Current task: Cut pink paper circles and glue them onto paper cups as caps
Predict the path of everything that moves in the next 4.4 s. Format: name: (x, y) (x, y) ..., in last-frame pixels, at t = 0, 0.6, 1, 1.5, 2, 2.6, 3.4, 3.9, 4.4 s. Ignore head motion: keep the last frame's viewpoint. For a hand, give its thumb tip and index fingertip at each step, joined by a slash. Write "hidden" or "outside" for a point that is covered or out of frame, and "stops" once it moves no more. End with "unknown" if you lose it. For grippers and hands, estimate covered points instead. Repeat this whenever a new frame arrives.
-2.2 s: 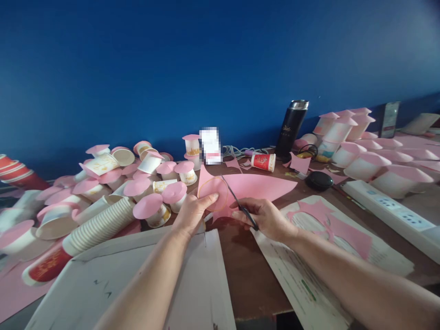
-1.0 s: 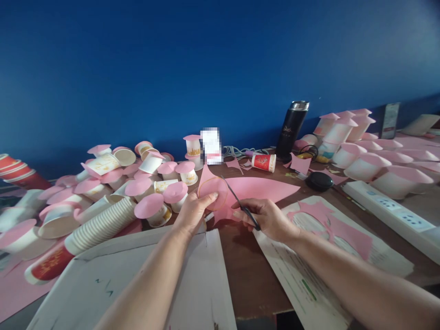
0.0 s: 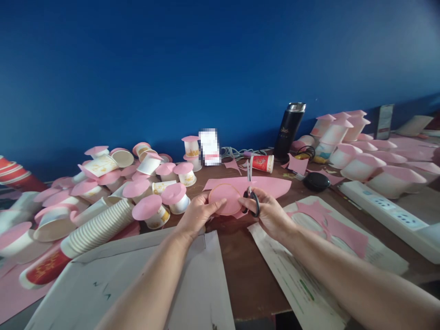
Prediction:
black-handled scissors: (250, 192) (237, 205) (238, 203) (240, 202) stops
pink paper circle: (225, 200) (207, 184) (212, 185) (215, 188) (215, 188) (215, 188) (215, 186) stops
pink paper sheet with scalloped edge: (254, 188) (245, 192) (244, 191) (247, 190) (246, 190) (247, 190) (248, 190) (249, 191) (252, 194)
left hand: (226, 201)/(228, 196) (211, 187)/(208, 190) (216, 191)/(214, 192) (217, 192)/(216, 194) (218, 192)/(215, 196) (218, 192)/(213, 198) (217, 191)/(212, 197) stops
right hand: (240, 198)/(247, 200) (230, 210)/(229, 212) (231, 210)/(228, 209) (232, 207)/(230, 207) stops

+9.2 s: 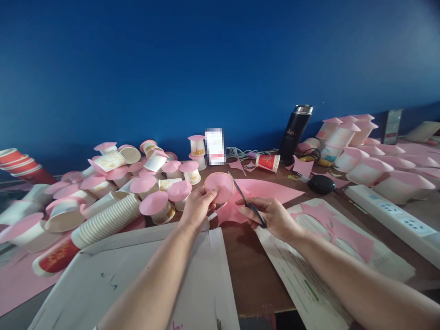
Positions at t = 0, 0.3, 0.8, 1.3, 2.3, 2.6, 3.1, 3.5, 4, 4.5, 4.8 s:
pink paper circle: (219, 187) (220, 188) (220, 188) (219, 187) (219, 188) (219, 188) (218, 187) (217, 187) (204, 181) stops
left hand: (221, 187)/(217, 194) (221, 189)/(216, 199) (220, 187)/(218, 194) (219, 186)/(217, 192) (220, 188)/(215, 196) (218, 187)/(214, 196) (217, 186)/(212, 195) (215, 185)/(213, 192) (204, 183)/(199, 182) (205, 182)/(201, 182) (207, 182)/(203, 183)

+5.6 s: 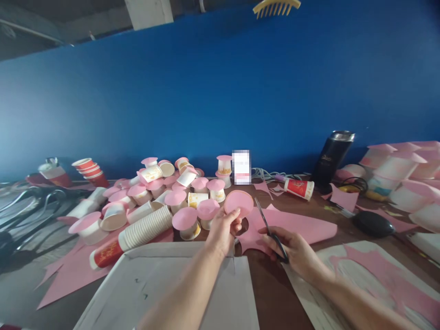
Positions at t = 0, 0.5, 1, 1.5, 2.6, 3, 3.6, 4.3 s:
pink paper circle: (239, 204) (241, 207) (245, 210) (246, 211) stops
left hand: (242, 208)/(236, 210) (244, 210)/(239, 216) (247, 211)/(240, 220) (248, 212)/(240, 221) stops

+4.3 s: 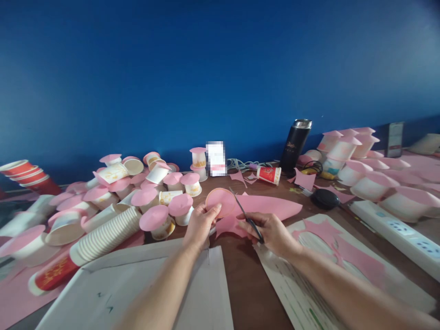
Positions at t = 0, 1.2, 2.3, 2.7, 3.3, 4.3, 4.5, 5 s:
pink paper circle: (221, 203) (206, 196) (211, 202) stops
left hand: (221, 204)/(214, 214) (216, 200)/(213, 201) (218, 201)/(214, 204) (218, 201)/(214, 204) (218, 201)/(214, 206) stops
right hand: (238, 222)/(235, 219) (238, 225)/(234, 220) (233, 230)/(230, 223) stops

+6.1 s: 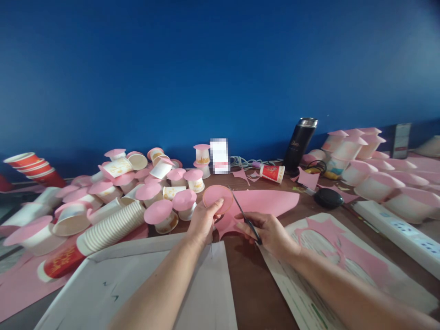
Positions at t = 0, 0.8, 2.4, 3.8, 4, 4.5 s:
black-handled scissors: (246, 220) (248, 216) hidden hidden (242, 237) (242, 238)
pink paper circle: (218, 200) (216, 199) (242, 212) (248, 222) (245, 218) (246, 218)
left hand: (224, 198)/(219, 203) (221, 197)/(217, 202) (237, 209)/(238, 210) (242, 214)/(243, 217) (240, 212)/(240, 216) (241, 212)/(242, 213)

